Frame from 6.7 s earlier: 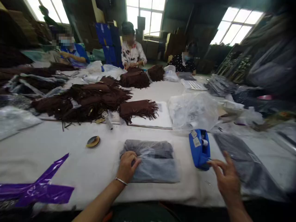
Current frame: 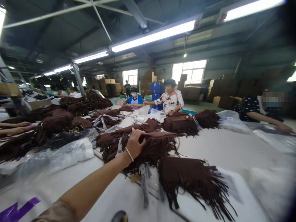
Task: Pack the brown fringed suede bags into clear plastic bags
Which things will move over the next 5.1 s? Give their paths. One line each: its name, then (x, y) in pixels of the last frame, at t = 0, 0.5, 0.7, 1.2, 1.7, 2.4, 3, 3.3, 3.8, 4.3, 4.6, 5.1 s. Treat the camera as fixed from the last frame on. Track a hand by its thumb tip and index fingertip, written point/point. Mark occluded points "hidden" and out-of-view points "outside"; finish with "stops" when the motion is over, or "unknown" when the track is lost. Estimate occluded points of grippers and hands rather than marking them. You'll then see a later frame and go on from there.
brown fringed suede bag: (154, 143) outside outside hidden hidden outside hidden hidden hidden hidden hidden hidden
left hand: (145, 138)/(146, 136) outside outside outside outside outside outside outside unknown

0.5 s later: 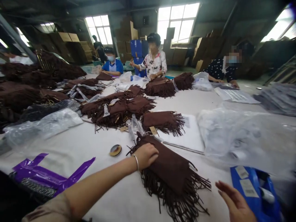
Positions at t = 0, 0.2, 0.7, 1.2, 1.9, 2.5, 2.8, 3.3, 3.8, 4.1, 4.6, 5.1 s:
brown fringed suede bag: (169, 171) (167, 171) (174, 171) (192, 207) (171, 187) (173, 198) (173, 194) (169, 200) (178, 205) (178, 203) (178, 203) (181, 205)
left hand: (159, 158)/(161, 157) (156, 145)/(162, 144) (141, 145)/(145, 147) (134, 164)/(138, 156) (136, 200)/(145, 198) (116, 187)/(119, 189) (129, 172)/(123, 180) outside outside (122, 191)/(129, 187) outside (150, 220)/outside
right hand: (215, 185)/(213, 178) (191, 162)/(189, 156) (191, 165)/(190, 163) (237, 186)/(227, 170) outside/(192, 213) (158, 202)/(154, 187) (138, 177)/(141, 176) (140, 191)/(141, 187) (160, 205)/(159, 187) (150, 219)/(144, 201) (155, 218)/(147, 198) outside/(149, 198)

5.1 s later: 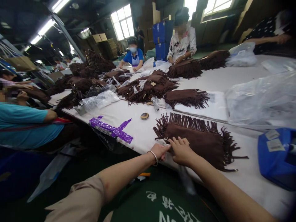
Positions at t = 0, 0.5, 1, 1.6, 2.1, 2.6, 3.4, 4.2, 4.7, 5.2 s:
brown fringed suede bag: (195, 142) (192, 138) (188, 137) (193, 137) (196, 140) (195, 138) (196, 140) (195, 138) (198, 139) (191, 134)
left hand: (171, 145)/(169, 155) (157, 136)/(166, 141) (160, 124)/(164, 123) (174, 132)/(178, 128) (177, 132)/(182, 130) (193, 141)/(198, 140) (185, 138)/(188, 134) (209, 158)/(220, 156) (207, 160)/(220, 160) (166, 125)/(167, 123)
right hand: (174, 156)/(170, 140) (182, 147)/(172, 139) (184, 153)/(171, 142) (179, 156)/(170, 146) (181, 158)/(170, 145) (179, 153)/(171, 146) (179, 158)/(170, 147) (254, 180)/(227, 173) (265, 150)/(236, 137) (207, 148)/(203, 138)

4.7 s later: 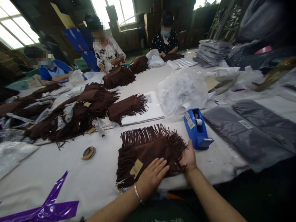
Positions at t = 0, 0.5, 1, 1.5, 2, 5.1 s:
brown fringed suede bag: (149, 157) (143, 160) (146, 161) (144, 158) (145, 163) hidden
left hand: (162, 175)/(170, 168) (111, 163)/(114, 158) (119, 137)/(126, 143) (132, 133)/(139, 137) (123, 171)/(131, 167) (131, 110)/(130, 116)
right hand: (188, 139)/(172, 136) (156, 167)/(151, 156) (156, 129)/(153, 135) (143, 131)/(140, 135) (151, 145)/(146, 147) unknown

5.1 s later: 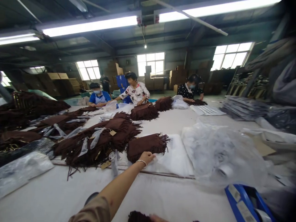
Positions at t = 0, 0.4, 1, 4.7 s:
brown fringed suede bag: hidden (157, 216) (157, 216) (175, 211)
clear plastic bag: (169, 157) (173, 160) (172, 159) (171, 207)
left hand: (156, 153)/(152, 159) (163, 166)/(161, 166) (177, 170)/(173, 165) (102, 201)/(111, 204)

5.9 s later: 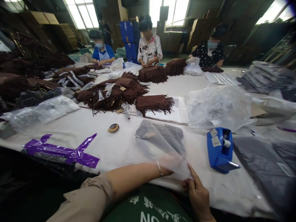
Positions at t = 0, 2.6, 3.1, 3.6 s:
brown fringed suede bag: (160, 141) (160, 135) (161, 137) (159, 137)
right hand: (190, 178)/(190, 167) (157, 171)/(154, 172) unknown

